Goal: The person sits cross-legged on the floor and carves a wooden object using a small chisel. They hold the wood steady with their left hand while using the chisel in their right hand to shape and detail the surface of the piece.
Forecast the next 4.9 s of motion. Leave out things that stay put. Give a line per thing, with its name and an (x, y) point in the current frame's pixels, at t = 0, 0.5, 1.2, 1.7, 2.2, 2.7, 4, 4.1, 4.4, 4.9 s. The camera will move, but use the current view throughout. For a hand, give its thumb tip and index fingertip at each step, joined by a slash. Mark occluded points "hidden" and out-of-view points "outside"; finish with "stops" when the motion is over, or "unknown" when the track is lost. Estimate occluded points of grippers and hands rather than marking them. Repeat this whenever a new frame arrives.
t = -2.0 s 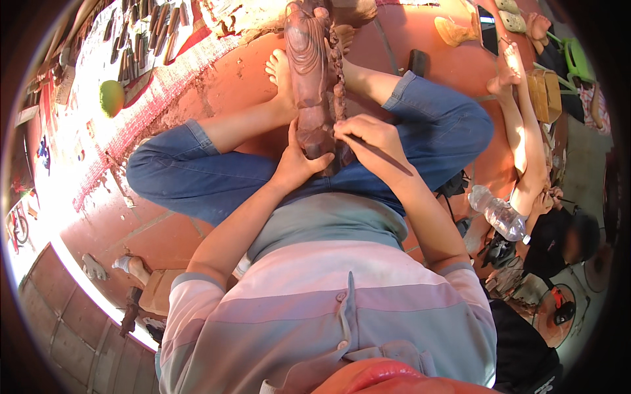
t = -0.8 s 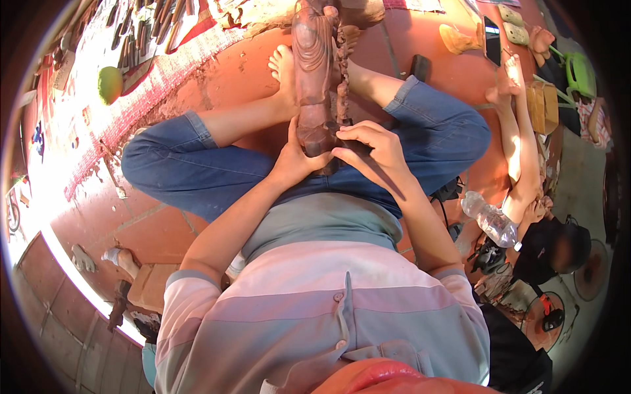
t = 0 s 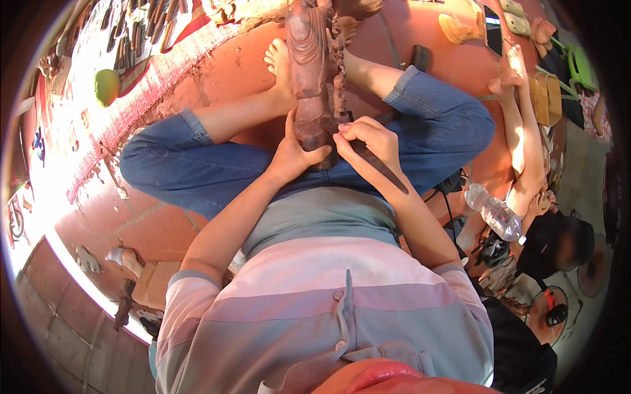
flat metal carving chisel: (367, 157) (365, 147) (365, 158) (359, 146) (357, 151) (352, 151) (387, 159) (388, 162) (378, 157) (363, 152)
carved wooden statue: (315, 79) (314, 77) (314, 80) (310, 78) (309, 73) (311, 65) (319, 61) stops
left hand: (328, 150)/(289, 111) (329, 151)/(289, 110) (327, 151)/(288, 111) (327, 151)/(287, 111) (323, 152)/(283, 109) (323, 154)/(286, 112) (324, 165)/(326, 154) (322, 160)/(324, 149) (310, 143)/(314, 126) (324, 133)/(329, 120)
right hand: (339, 134)/(347, 134) (339, 125)/(348, 127) (338, 134)/(347, 137) (334, 127)/(343, 128) (332, 137)/(343, 130) (332, 144)/(332, 137) (352, 161)/(349, 153) (354, 159)/(352, 150) (347, 153)/(350, 141) (346, 144)/(349, 135)

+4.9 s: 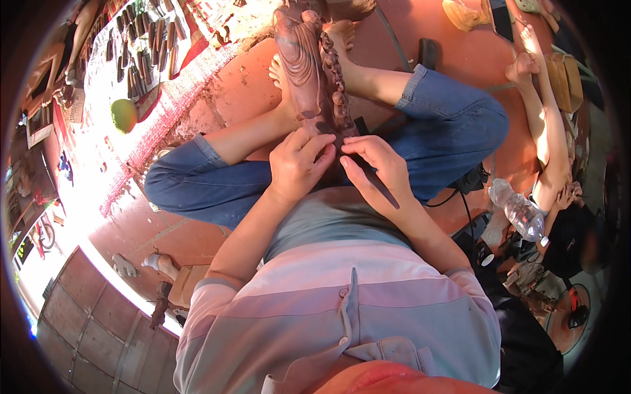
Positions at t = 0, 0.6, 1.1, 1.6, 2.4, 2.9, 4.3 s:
left hand: (330, 148)/(332, 136) (337, 158)/(344, 142) (334, 158)/(342, 140) (333, 147)/(341, 128) (333, 156)/(338, 141) (326, 152)/(329, 138) (334, 151)/(337, 136)

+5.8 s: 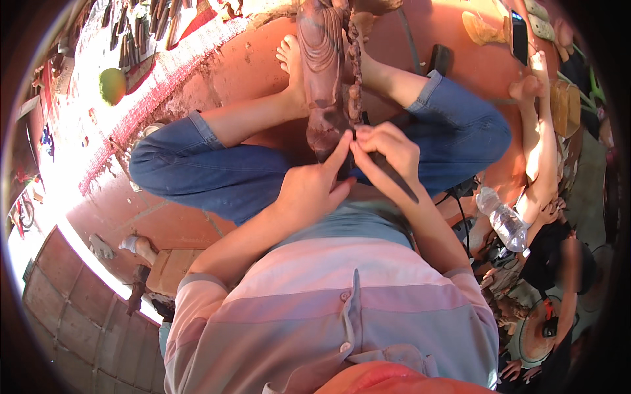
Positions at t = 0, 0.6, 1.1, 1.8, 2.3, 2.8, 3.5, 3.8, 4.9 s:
flat metal carving chisel: (380, 161) (383, 159) (388, 159) (398, 154) (394, 162) (382, 167) (378, 164) (378, 164) (391, 165)
right hand: (357, 147)/(363, 146) (359, 144)/(366, 144) (363, 143)/(371, 146) (368, 141)/(376, 143) (365, 148)/(374, 149) (358, 148)/(365, 148) (354, 144)/(360, 145) (354, 148)/(361, 148) (366, 151)/(373, 151)

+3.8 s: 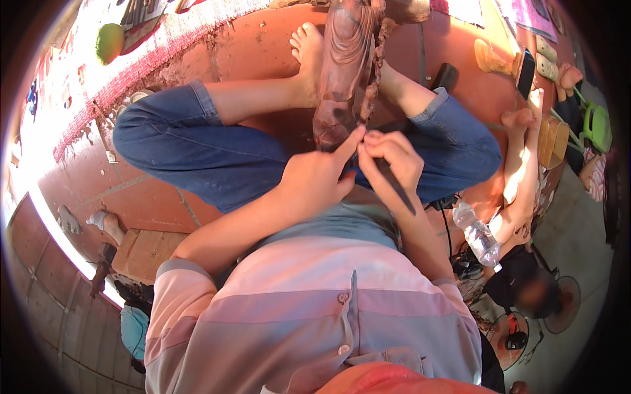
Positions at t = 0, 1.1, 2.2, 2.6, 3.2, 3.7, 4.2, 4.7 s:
flat metal carving chisel: (383, 166) (394, 169) (382, 166) (419, 161) (456, 105) (449, 102) (440, 95) (440, 102)
carved wooden statue: (346, 67) (347, 67) (347, 68) (349, 73) (366, 76) (366, 76) (366, 76) (348, 67)
left hand: (348, 176)/(359, 127) (352, 180)/(366, 131) (342, 177)/(351, 127) (335, 161)/(353, 130) (288, 133)/(316, 108) (256, 129)/(286, 111) (328, 149)/(347, 122) (321, 146)/(297, 103)
right hand: (361, 147)/(369, 148) (371, 151)/(378, 152) (358, 146)/(365, 144) (391, 145)/(397, 148) (462, 102)/(457, 106) (454, 97)/(450, 98) (446, 93)/(443, 100) (442, 92)/(439, 98)

